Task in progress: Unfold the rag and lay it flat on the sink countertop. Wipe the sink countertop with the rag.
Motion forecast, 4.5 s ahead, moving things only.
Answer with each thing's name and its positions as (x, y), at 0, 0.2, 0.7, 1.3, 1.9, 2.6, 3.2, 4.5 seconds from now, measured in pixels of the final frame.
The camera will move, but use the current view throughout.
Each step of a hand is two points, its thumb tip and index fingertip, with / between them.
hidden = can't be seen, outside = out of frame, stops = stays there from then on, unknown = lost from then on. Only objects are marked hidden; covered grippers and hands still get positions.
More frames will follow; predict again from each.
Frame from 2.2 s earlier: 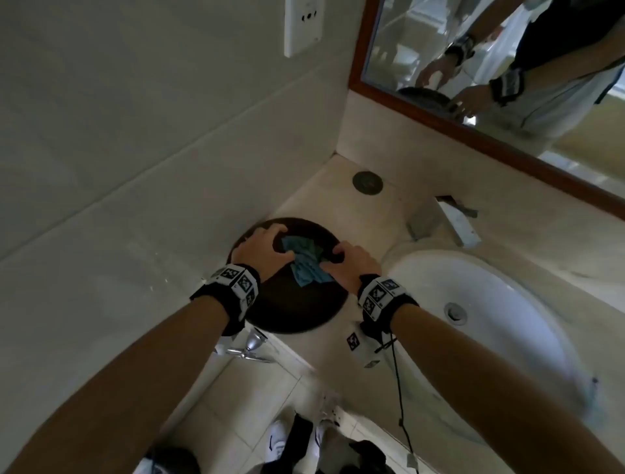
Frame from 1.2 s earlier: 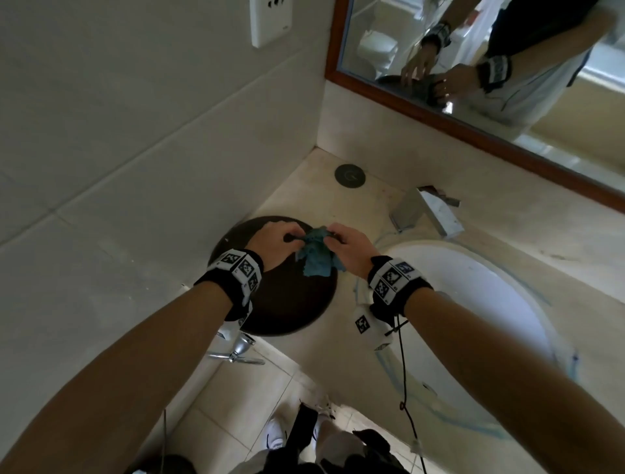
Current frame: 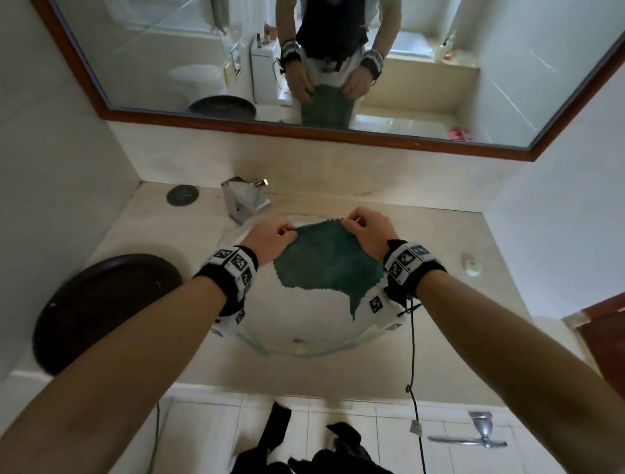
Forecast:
teal green cleaning rag: (327, 260) (365, 258) (417, 273) (407, 265) (403, 271) (409, 324) (405, 296) (394, 330)
left hand: (295, 233)/(296, 238) (337, 231)/(339, 237) (400, 243)/(401, 248) (393, 232)/(392, 237) (375, 241)/(375, 240) (363, 273)/(362, 266) (361, 262)/(360, 258) (357, 278)/(350, 265)
right hand: (342, 218)/(347, 226) (382, 220)/(385, 229) (436, 236)/(441, 246) (427, 226)/(434, 236) (385, 268)/(393, 248) (397, 322)/(397, 300) (395, 280)/(393, 262) (388, 307)/(389, 285)

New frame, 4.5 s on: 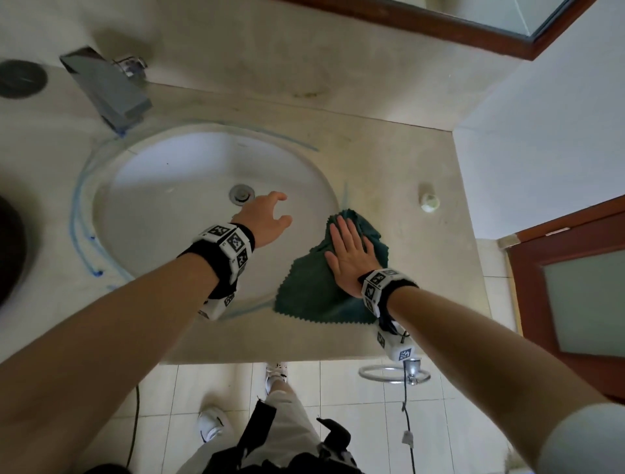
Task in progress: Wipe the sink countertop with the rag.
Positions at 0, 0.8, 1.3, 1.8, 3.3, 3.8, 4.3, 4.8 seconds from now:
teal green cleaning rag: (332, 276) (347, 244) (305, 296) (344, 245) (311, 294) (222, 325) (111, 299) (77, 211)
left hand: (290, 216)/(284, 198) (275, 219)/(266, 200) (260, 238)/(252, 218) (269, 219)/(258, 203) (192, 256)/(186, 232) (94, 269)/(88, 241) (9, 252)/(7, 224) outside
right hand: (327, 251)/(332, 223) (325, 236)/(331, 210) (288, 287)/(290, 264) (333, 229)/(329, 209) (305, 271)/(307, 254) (192, 323)/(207, 285) (94, 295)/(91, 260) (68, 206)/(65, 177)

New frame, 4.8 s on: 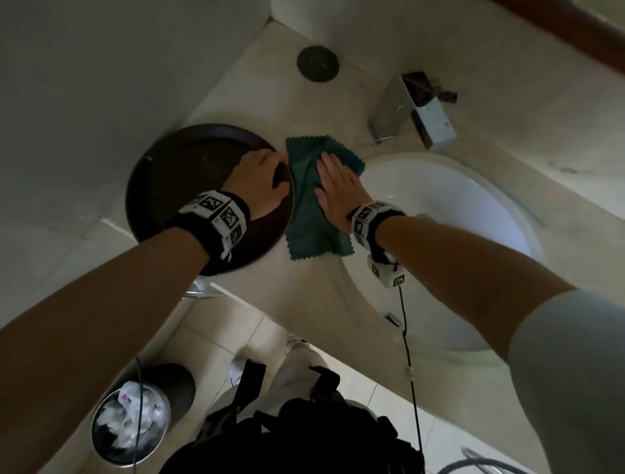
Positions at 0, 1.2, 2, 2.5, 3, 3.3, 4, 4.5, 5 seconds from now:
teal green cleaning rag: (318, 195) (319, 219) (328, 189) (313, 283) (319, 217) (333, 179) (363, 162) (427, 163) (503, 222)
left hand: (286, 181)/(284, 159) (288, 168)/(286, 142) (300, 177)/(296, 149) (289, 218)/(287, 185) (305, 182)/(302, 154) (326, 156)/(321, 130) (345, 145)/(343, 124) (394, 158)/(392, 144) (477, 202)/(475, 177)
right hand: (319, 190)/(323, 163) (321, 207)/(327, 178) (320, 208)/(331, 176) (314, 308)/(325, 265) (319, 212)/(328, 182) (333, 172)/(344, 145) (366, 152)/(394, 141) (425, 159)/(447, 144) (495, 228)/(524, 213)

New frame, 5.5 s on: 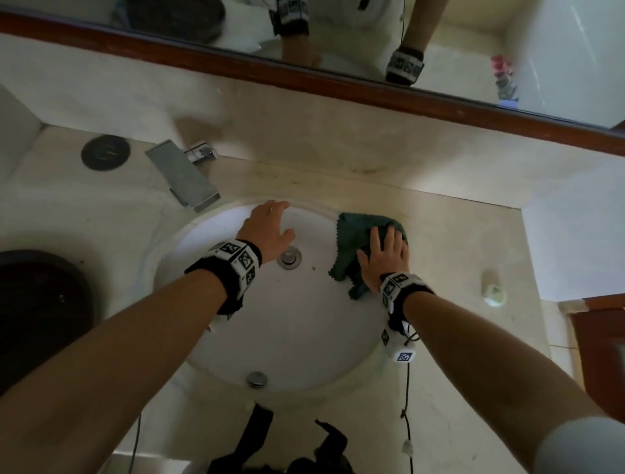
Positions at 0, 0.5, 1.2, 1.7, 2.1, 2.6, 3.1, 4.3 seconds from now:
teal green cleaning rag: (365, 247) (280, 197) (359, 253) (344, 230) (286, 201) (192, 213) (139, 281) (143, 280)
left hand: (292, 229)/(285, 202) (238, 221)/(227, 195) (305, 230)/(301, 199) (263, 234)/(255, 205) (197, 227)/(183, 199) (118, 247)/(101, 218) (80, 269)/(66, 235) (65, 303)/(50, 265)
right hand: (360, 249)/(376, 227) (270, 213)/(279, 190) (365, 261)/(381, 241) (340, 226)/(349, 202) (284, 199)/(287, 182) (191, 226)/(197, 211) (140, 278)/(141, 271) (136, 304)/(141, 276)

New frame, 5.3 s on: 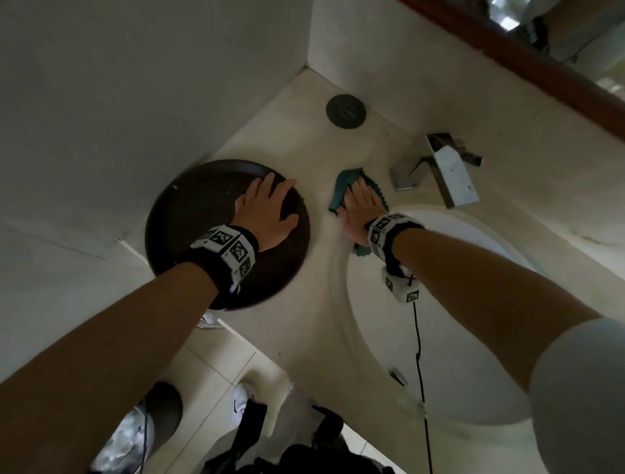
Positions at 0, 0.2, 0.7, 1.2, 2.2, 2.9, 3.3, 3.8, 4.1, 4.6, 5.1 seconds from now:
teal green cleaning rag: (353, 197) (354, 203) (344, 333) (336, 285) (332, 273) (450, 436) (545, 443) (599, 402) (564, 456) (579, 414) (596, 350)
left hand: (296, 214)/(293, 178) (295, 221)/(293, 185) (308, 277)/(311, 234) (317, 248)/(320, 210) (305, 257)/(307, 218) (389, 365)/(407, 325) (442, 371)/(455, 334) (493, 357)/(504, 323) (491, 375)/(504, 340) (512, 356)/(525, 324) (523, 323)/(531, 292)
right hand: (341, 208)/(348, 188) (340, 214)/(348, 192) (336, 358)/(344, 317) (326, 304)/(334, 273) (319, 296)/(326, 264) (410, 427)/(428, 396) (508, 434)/(526, 407) (563, 397)/(580, 375) (518, 442)/(537, 416) (542, 407)/(558, 383) (562, 346)/(572, 324)

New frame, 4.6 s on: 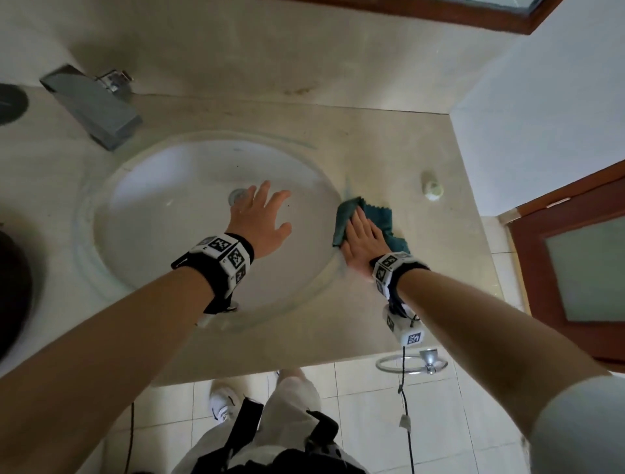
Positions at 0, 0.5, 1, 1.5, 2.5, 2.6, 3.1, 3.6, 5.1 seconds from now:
teal green cleaning rag: (366, 225) (358, 171) (365, 265) (366, 220) (367, 241) (362, 266) (358, 261) (369, 180) (175, 299)
left hand: (288, 221)/(286, 190) (288, 190)/(282, 162) (295, 232)/(293, 198) (295, 210)/(292, 180) (268, 231)/(263, 198) (260, 244)/(257, 211) (281, 238)/(279, 205) (281, 201)/(273, 173) (59, 306)/(37, 263)
right hand: (342, 240)/(347, 214) (336, 186)/(337, 164) (333, 276)/(340, 251) (342, 233)/(346, 208) (338, 250)/(345, 231) (331, 273)/(342, 250) (333, 272)/(337, 245) (352, 191)/(355, 171) (175, 299)/(186, 299)

